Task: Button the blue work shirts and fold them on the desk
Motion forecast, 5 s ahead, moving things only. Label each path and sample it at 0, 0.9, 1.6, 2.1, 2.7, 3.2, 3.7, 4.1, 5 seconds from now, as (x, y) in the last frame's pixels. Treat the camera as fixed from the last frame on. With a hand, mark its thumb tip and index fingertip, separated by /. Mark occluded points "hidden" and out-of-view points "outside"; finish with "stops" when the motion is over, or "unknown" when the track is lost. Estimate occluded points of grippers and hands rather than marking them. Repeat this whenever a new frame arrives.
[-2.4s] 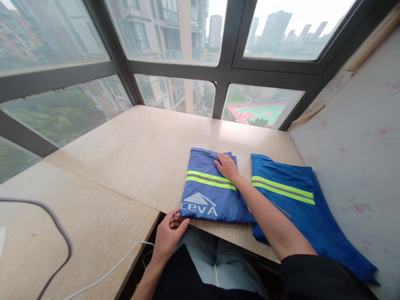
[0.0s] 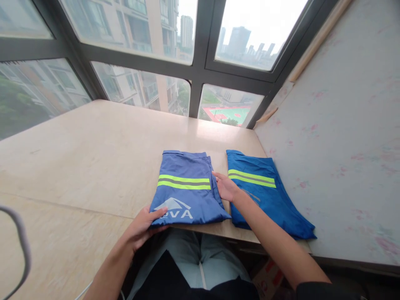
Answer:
purple-blue work shirt with reflective stripe: (186, 188) (182, 184) (264, 187) (257, 192) stops
left hand: (170, 210)/(166, 206) (167, 200)/(164, 195) (256, 197)/(247, 190) (249, 199)/(241, 195) (262, 215)/(261, 196) (255, 197)/(253, 183) (243, 174)/(237, 162) (236, 170)/(231, 161) (182, 163)/(184, 163)
right hand: (210, 174)/(204, 176) (194, 156)/(194, 154) (271, 161)/(273, 158) (261, 170)/(262, 168) (235, 159)/(236, 151) (234, 160)/(234, 153) (252, 166)/(254, 159) (252, 167)/(253, 160) (201, 177)/(198, 174)

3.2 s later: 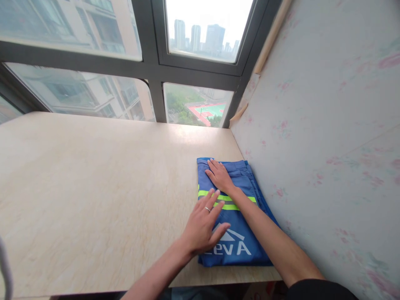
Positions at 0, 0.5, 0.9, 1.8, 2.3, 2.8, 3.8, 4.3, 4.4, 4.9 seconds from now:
left hand: (226, 223)/(224, 201) (216, 188)/(209, 172) (207, 185)/(202, 172) (133, 189)/(139, 187) (152, 203)/(157, 203) (151, 202)/(156, 200) (150, 199)/(155, 197) (139, 190)/(143, 186) (139, 190)/(143, 187) (143, 192)/(144, 188)
right hand: (206, 170)/(206, 161) (227, 174)/(229, 165) (227, 175)/(229, 166) (162, 203)/(160, 199) (160, 204)/(156, 203) (158, 207)/(152, 205) (159, 207)/(152, 206) (140, 259)/(130, 257) (154, 284)/(141, 283) (245, 199)/(247, 191)

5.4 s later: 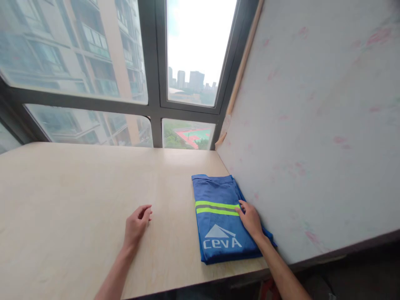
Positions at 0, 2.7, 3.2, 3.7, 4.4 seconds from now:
purple-blue work shirt with reflective stripe: (223, 215) hidden (115, 276) (100, 195) (149, 197)
right hand: (237, 207)/(237, 202) (140, 238)/(133, 224) (147, 239)/(144, 236) (149, 187)/(146, 188) (171, 202)/(171, 196)

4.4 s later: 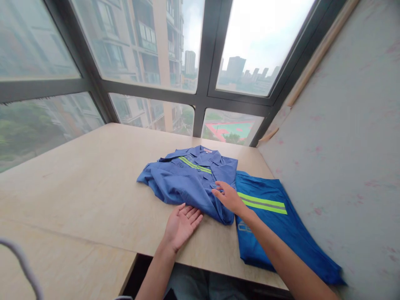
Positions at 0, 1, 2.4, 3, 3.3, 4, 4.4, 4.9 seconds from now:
purple-blue work shirt with reflective stripe: (194, 181) (194, 173) (192, 193) (197, 192) stops
left hand: (187, 205)/(193, 203) (200, 201)/(203, 196) (190, 224)/(190, 239) (199, 216)/(196, 234) (194, 217)/(193, 233) (207, 227)/(207, 217) (204, 225)/(208, 219) (199, 225)/(203, 222)
right hand: (213, 191)/(212, 185) (204, 205)/(207, 210) (195, 229)/(192, 231) (204, 219)/(200, 216) (209, 217)/(207, 219) (213, 220)/(210, 221) (212, 223)/(209, 223) (207, 221)/(208, 226)

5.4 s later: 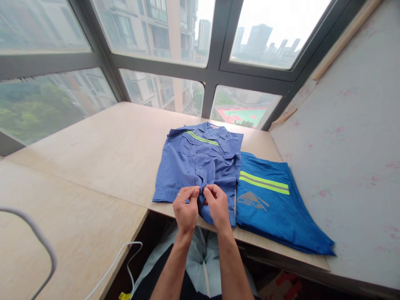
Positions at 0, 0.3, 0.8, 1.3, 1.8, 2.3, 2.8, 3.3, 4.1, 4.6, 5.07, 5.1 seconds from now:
purple-blue work shirt with reflective stripe: (199, 164) (199, 164) (199, 164) (199, 164) (199, 164) (198, 166) (198, 167) (196, 170) (197, 172) (197, 171) (197, 174) (197, 174)
left hand: (197, 189)/(201, 189) (194, 189)/(198, 187) (193, 188)/(198, 186) (198, 186)/(200, 189) (193, 188)/(196, 190) (178, 185)/(177, 192) (202, 195)/(190, 206) (190, 196)/(199, 182) (199, 190)/(204, 187) (199, 190)/(206, 188) (176, 185)/(178, 181) (175, 186)/(177, 181)
right hand: (204, 187)/(203, 191) (202, 185)/(200, 188) (201, 183)/(200, 187) (206, 186)/(204, 189) (212, 188)/(209, 191) (232, 186)/(230, 187) (206, 192)/(201, 178) (205, 190)/(199, 188) (208, 188)/(203, 188) (208, 189)/(203, 189) (232, 185)/(230, 184) (233, 185)/(231, 184)

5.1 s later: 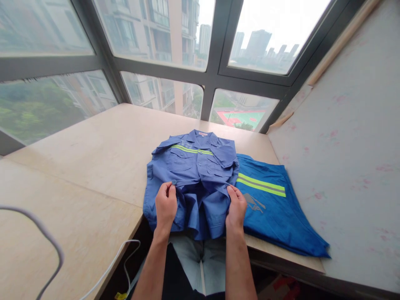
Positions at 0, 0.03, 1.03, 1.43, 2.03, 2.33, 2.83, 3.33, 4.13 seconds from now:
purple-blue work shirt with reflective stripe: (194, 176) (194, 176) (191, 178) (192, 181) stops
left hand: (173, 186)/(175, 183) (172, 187)/(175, 182) (202, 194)/(199, 185) (205, 194)/(207, 188) (199, 191)/(204, 190) (197, 190)/(201, 191) (195, 190)/(198, 190) (192, 187)/(196, 190) (202, 194)/(206, 191)
right hand: (228, 187)/(227, 185) (230, 187)/(228, 186) (205, 188)/(200, 185) (210, 191)/(208, 188) (206, 191)/(204, 188) (204, 189)/(201, 187) (204, 189)/(200, 187) (211, 188)/(208, 186) (209, 190)/(207, 188)

